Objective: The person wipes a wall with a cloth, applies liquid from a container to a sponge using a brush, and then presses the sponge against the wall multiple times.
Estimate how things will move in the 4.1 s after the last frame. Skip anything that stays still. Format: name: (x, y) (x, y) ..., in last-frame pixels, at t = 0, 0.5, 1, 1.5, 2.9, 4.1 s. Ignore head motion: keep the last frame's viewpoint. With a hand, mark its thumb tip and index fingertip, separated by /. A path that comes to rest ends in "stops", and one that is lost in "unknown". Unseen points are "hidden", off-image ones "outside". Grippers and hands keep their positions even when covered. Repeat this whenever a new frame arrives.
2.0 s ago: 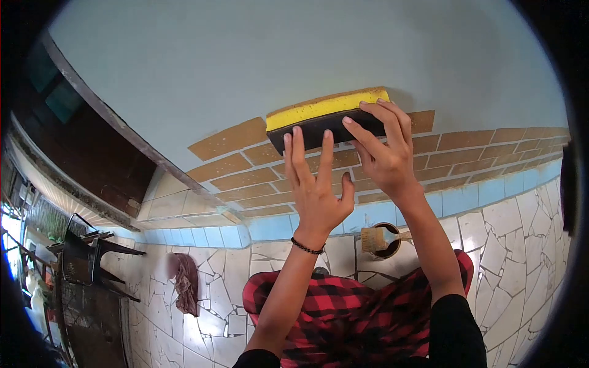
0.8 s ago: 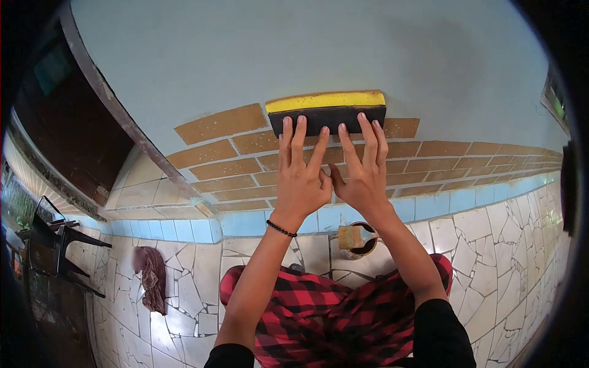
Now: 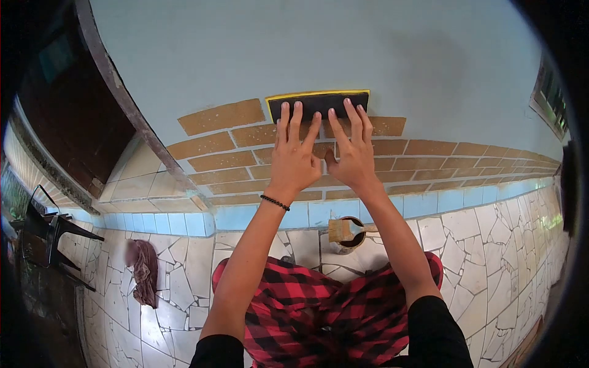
left hand: (308, 152)/(320, 114) (306, 153)/(319, 116) (305, 152)/(317, 116) (302, 150)/(309, 118) (306, 160)/(305, 120) (311, 162)/(312, 120)

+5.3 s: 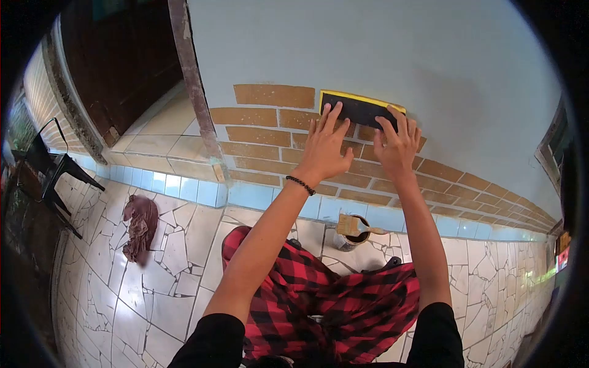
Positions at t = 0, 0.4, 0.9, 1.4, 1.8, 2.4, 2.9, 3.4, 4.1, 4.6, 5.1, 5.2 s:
yellow sponge with black backing: (363, 109) (361, 110) (362, 112) (363, 113) (365, 113) (469, 157) (452, 191) (422, 171) (370, 120) (351, 114) stops
left hand: (347, 149)/(347, 121) (313, 180)/(319, 162) (316, 207)/(316, 199) (316, 210)/(317, 201) (316, 211)/(316, 202) (322, 224)/(321, 215) (320, 230)/(318, 222) (331, 213)/(332, 206) (326, 137)/(316, 115) stops
right hand: (382, 131)/(381, 120) (382, 132)/(382, 124) (381, 133)/(382, 124) (381, 134)/(380, 122) (383, 133)/(384, 120) (449, 177)/(474, 175) (432, 200)/(447, 196) (424, 198)/(443, 183) (395, 148)/(388, 127) (384, 143)/(374, 124) stops

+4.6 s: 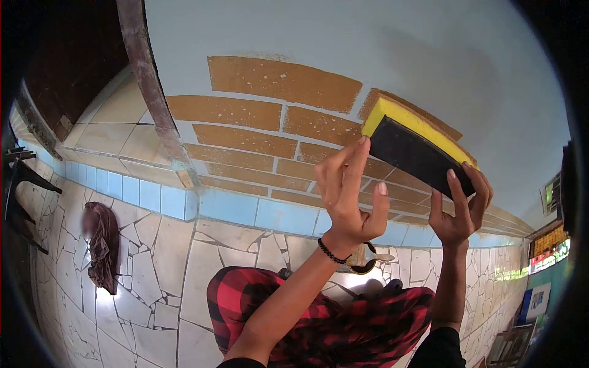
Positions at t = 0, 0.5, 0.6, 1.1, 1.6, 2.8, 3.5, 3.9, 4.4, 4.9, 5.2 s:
yellow sponge with black backing: (419, 145) (413, 141) (414, 140) (414, 138) (412, 136) (411, 134) (415, 133) stops
left hand: (380, 185)/(362, 140) (381, 182)/(358, 134) (381, 182)/(358, 134) (380, 180)/(359, 132) (382, 180)/(362, 133) (385, 179)/(365, 133) (384, 179)/(370, 133) stops
right hand: (440, 188)/(448, 171) (437, 183)/(442, 166) (438, 182)/(442, 166) (437, 180)/(442, 163) (437, 177)/(441, 160) (436, 175)/(440, 158) (436, 173)/(439, 157) stops

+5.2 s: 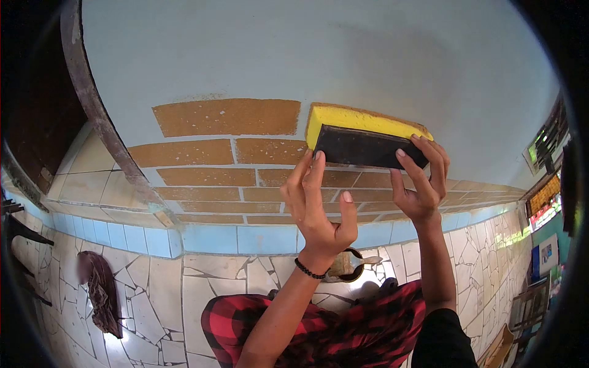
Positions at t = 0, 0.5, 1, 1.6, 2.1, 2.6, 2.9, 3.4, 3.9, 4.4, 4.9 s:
yellow sponge with black backing: (369, 137) (369, 136) (374, 135) (381, 138) (377, 134) (394, 152) (439, 226) hidden (534, 244) (486, 188) (500, 175)
left hand: (342, 193)/(317, 153) (344, 195)/(322, 152) (352, 195)/(329, 144) (361, 191)/(336, 142) (358, 189)/(338, 139) (279, 278)/(274, 267) (266, 356)/(258, 349) outside unknown
right hand: (399, 168)/(398, 154) (401, 164)/(399, 151) (395, 154)/(396, 139) (396, 159)/(399, 143) (387, 156)/(396, 140) (405, 173)/(418, 151) (444, 241)/(473, 221) unknown

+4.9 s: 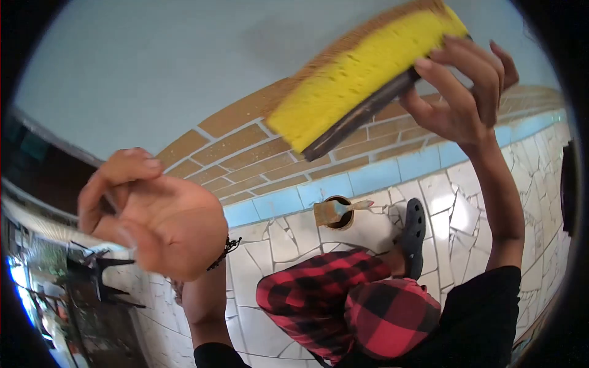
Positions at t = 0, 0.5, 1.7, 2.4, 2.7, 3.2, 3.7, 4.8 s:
yellow sponge with black backing: (368, 81) (494, 113) (432, 94) (412, 94) (414, 93) (412, 93) stops
left hand: (122, 230)/(96, 176) outside/(107, 364) (397, 148)/(384, 115) (396, 151)/(377, 114) (408, 159)/(385, 116) (408, 158)/(381, 117) (403, 156)/(378, 116) (402, 156)/(377, 116)
right hand: (402, 70)/(417, 63) (512, 115)/(550, 114) (452, 114)/(456, 91) (433, 113)/(433, 93) (437, 111)/(437, 90) (435, 112)/(434, 90) (431, 112)/(430, 90) (429, 112)/(429, 90)

